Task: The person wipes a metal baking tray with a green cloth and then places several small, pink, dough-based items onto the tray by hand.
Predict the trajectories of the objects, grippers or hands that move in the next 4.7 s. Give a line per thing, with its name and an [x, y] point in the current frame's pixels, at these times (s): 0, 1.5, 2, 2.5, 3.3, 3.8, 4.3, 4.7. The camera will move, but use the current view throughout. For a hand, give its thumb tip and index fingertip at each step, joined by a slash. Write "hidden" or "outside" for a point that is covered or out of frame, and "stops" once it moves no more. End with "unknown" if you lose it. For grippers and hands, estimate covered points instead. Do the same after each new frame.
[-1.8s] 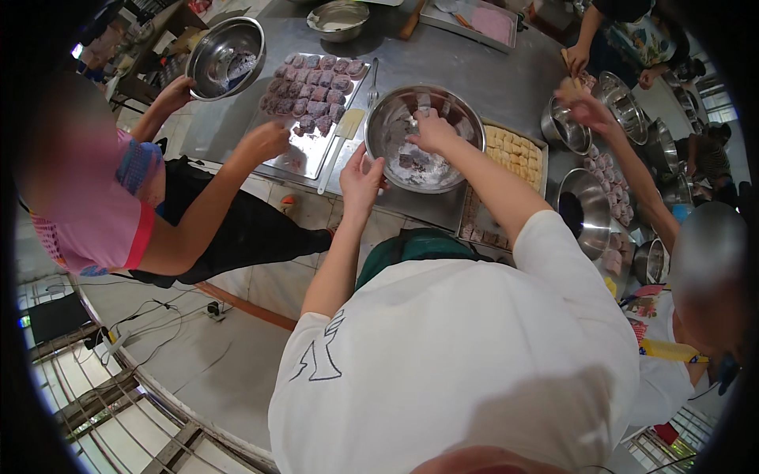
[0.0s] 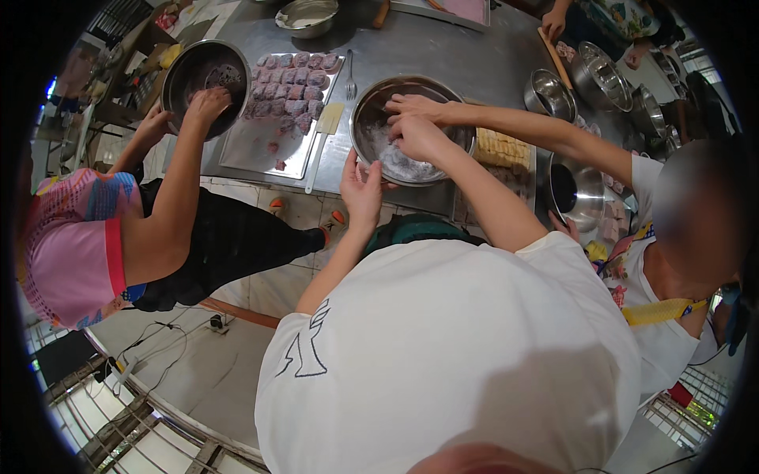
purple cake piece: hidden hidden hidden hidden hidden [419, 158] [392, 147] [378, 144]
right hand: [400, 142]/[393, 140] [413, 166]/[406, 162] [400, 160]/[396, 159] [418, 170]/[417, 161] [400, 149]/[406, 146] [415, 159]/[411, 152] [398, 154]/[392, 147] [392, 158]/[381, 146]

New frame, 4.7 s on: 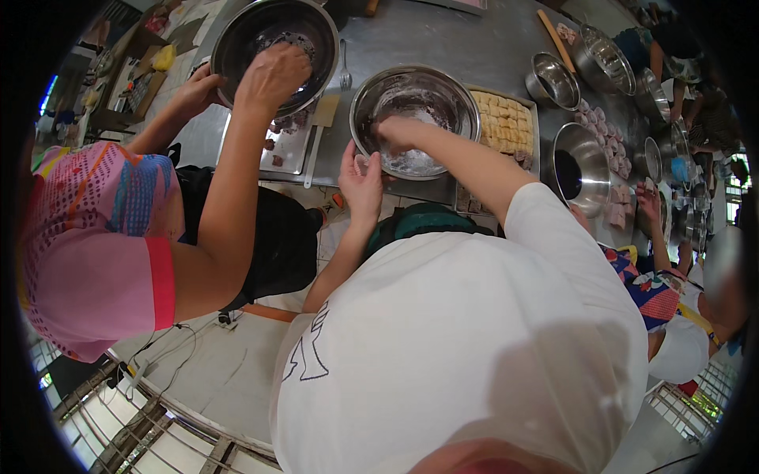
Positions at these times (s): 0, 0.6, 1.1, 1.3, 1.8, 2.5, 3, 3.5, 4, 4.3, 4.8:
purple cake piece: [377, 133] [401, 130] [417, 131] [400, 112] [406, 125] [421, 129] [455, 137] [490, 137] [547, 139] [559, 144] [560, 144]
small paper cup liner: [361, 166] [363, 181] [342, 187] [340, 180] [355, 158] [415, 136] [451, 142] [489, 140] [545, 142] [558, 147] [559, 147]
left hand: [378, 154]/[358, 137] [358, 161]/[353, 152] [325, 173]/[337, 163] [328, 170]/[336, 157] [347, 149]/[354, 133] [404, 118]/[421, 108] [440, 125]/[458, 120] [477, 122]/[492, 122] [524, 110]/[546, 126] [543, 114]/[562, 135] [549, 119]/[557, 131]
right hand: [392, 146]/[380, 134] [407, 153]/[400, 131] [417, 132]/[416, 130] [402, 126]/[407, 124] [408, 133]/[398, 114] [425, 139]/[423, 118] [459, 148]/[457, 126] [506, 152]/[506, 123] [553, 149]/[554, 124] [572, 158]/[570, 136] [561, 150]/[564, 133]

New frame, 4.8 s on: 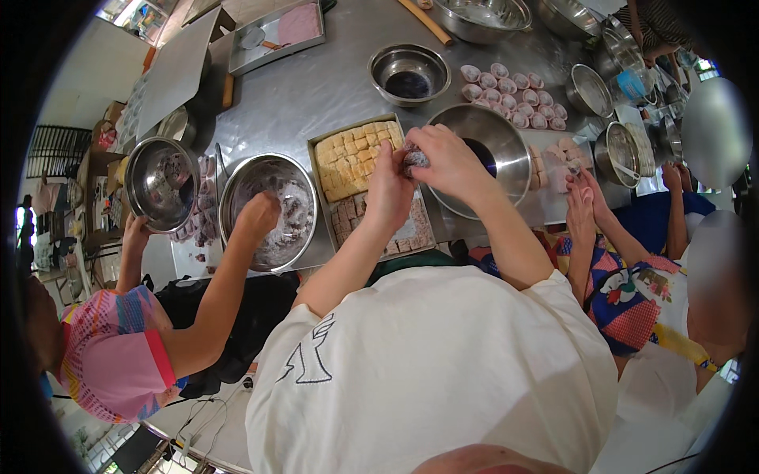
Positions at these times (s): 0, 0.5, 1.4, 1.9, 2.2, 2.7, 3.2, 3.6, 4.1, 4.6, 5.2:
purple cake piece: [415, 159] [413, 162] [402, 171] [404, 174] [401, 174] [401, 184] [400, 183] [402, 177] [425, 158] [491, 101] [551, 88]
small paper cup liner: [414, 164] [411, 167] [403, 175] [404, 179] [401, 179] [401, 188] [400, 187] [402, 181] [423, 159] [488, 103] [551, 88]
left hand: [384, 141]/[414, 141] [391, 155]/[410, 146] [383, 165]/[406, 154] [386, 168]/[399, 156] [384, 173]/[401, 162] [382, 175]/[397, 163] [385, 177]/[402, 167] [384, 172]/[402, 162] [390, 135]/[427, 141] [425, 112]/[444, 128] [350, 155]/[378, 150]
right hand: [416, 168]/[412, 145] [419, 171]/[406, 148] [415, 186]/[402, 158] [410, 189]/[398, 165] [414, 185]/[397, 163] [408, 192]/[392, 172] [412, 188]/[397, 171] [416, 189]/[395, 162] [432, 173]/[412, 146] [485, 114]/[477, 94] [546, 88]/[556, 87]

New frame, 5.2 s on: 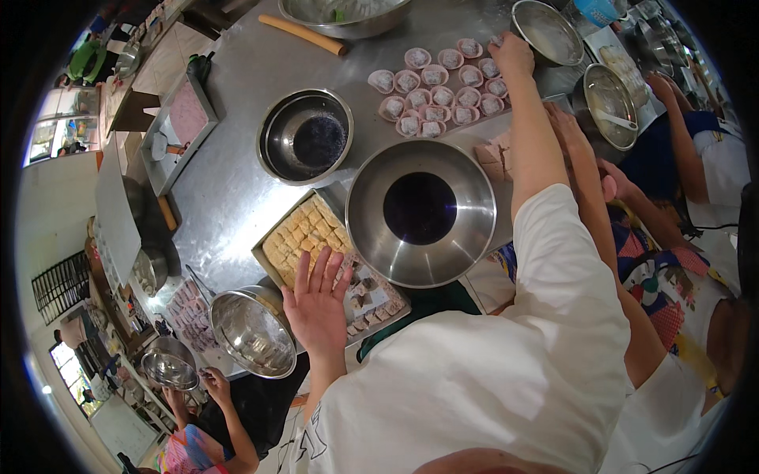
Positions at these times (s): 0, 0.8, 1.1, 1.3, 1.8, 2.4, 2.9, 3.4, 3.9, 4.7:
steel bowl with white coating powder: [253, 333] [253, 333] [253, 333] [255, 330] [310, 423] [344, 470] outside [260, 467] [221, 440] [212, 440]
left hand: [282, 286]/[311, 253] [267, 377]/[249, 376] [283, 367]/[284, 358] [277, 344]/[275, 331] [343, 426]/[335, 414] [375, 462]/[367, 456] outside/[334, 470] [285, 463]/[282, 459] [242, 437]/[240, 431] [228, 444]/[226, 436]
right hand: [490, 45]/[504, 38] [308, 155]/[300, 124] [310, 295]/[295, 281] [327, 345]/[314, 333] [323, 434]/[325, 433] [346, 457]/[346, 463] outside [265, 473]/outside [239, 454]/[235, 452] [217, 438]/[214, 435]

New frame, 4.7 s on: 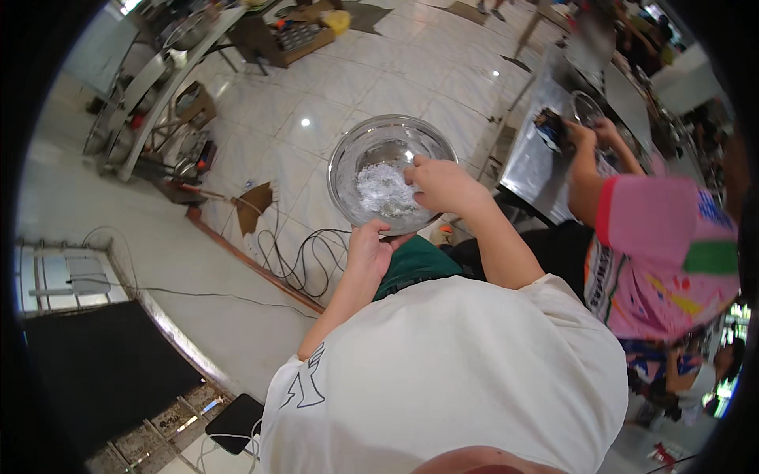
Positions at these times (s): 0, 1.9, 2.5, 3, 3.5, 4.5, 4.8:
steel bowl with white coating powder: [393, 174] [371, 30] [436, 44] [448, 73] [456, 58] [479, 82] [478, 72]
left hand: [387, 223]/[389, 208] [331, 41]/[352, 48] [407, 57]/[420, 66] [421, 79]/[439, 82] [426, 64]/[441, 78] [438, 78]/[465, 92] [440, 74]/[467, 89]
right hand: [419, 192]/[414, 182] [356, 38]/[358, 33] [427, 33]/[429, 21] outside unknown

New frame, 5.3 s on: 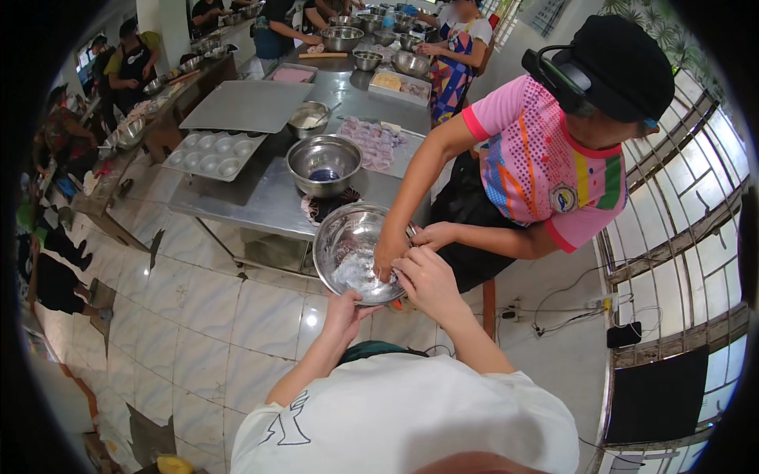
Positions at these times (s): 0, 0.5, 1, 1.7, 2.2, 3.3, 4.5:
steel bowl with white coating powder: [365, 254] [366, 253] [364, 252] [362, 256] [368, 267] [266, 388] outside
left hand: [362, 297]/[355, 271] [360, 296]/[350, 271] [358, 295]/[352, 272] [361, 296]/[354, 276] [367, 309]/[340, 286] [299, 416]/[268, 411] outside
right hand: [402, 274]/[400, 265] [398, 268]/[403, 264] [397, 264]/[391, 257] [385, 267]/[388, 262] [386, 275]/[374, 274] [272, 389]/[253, 405] outside

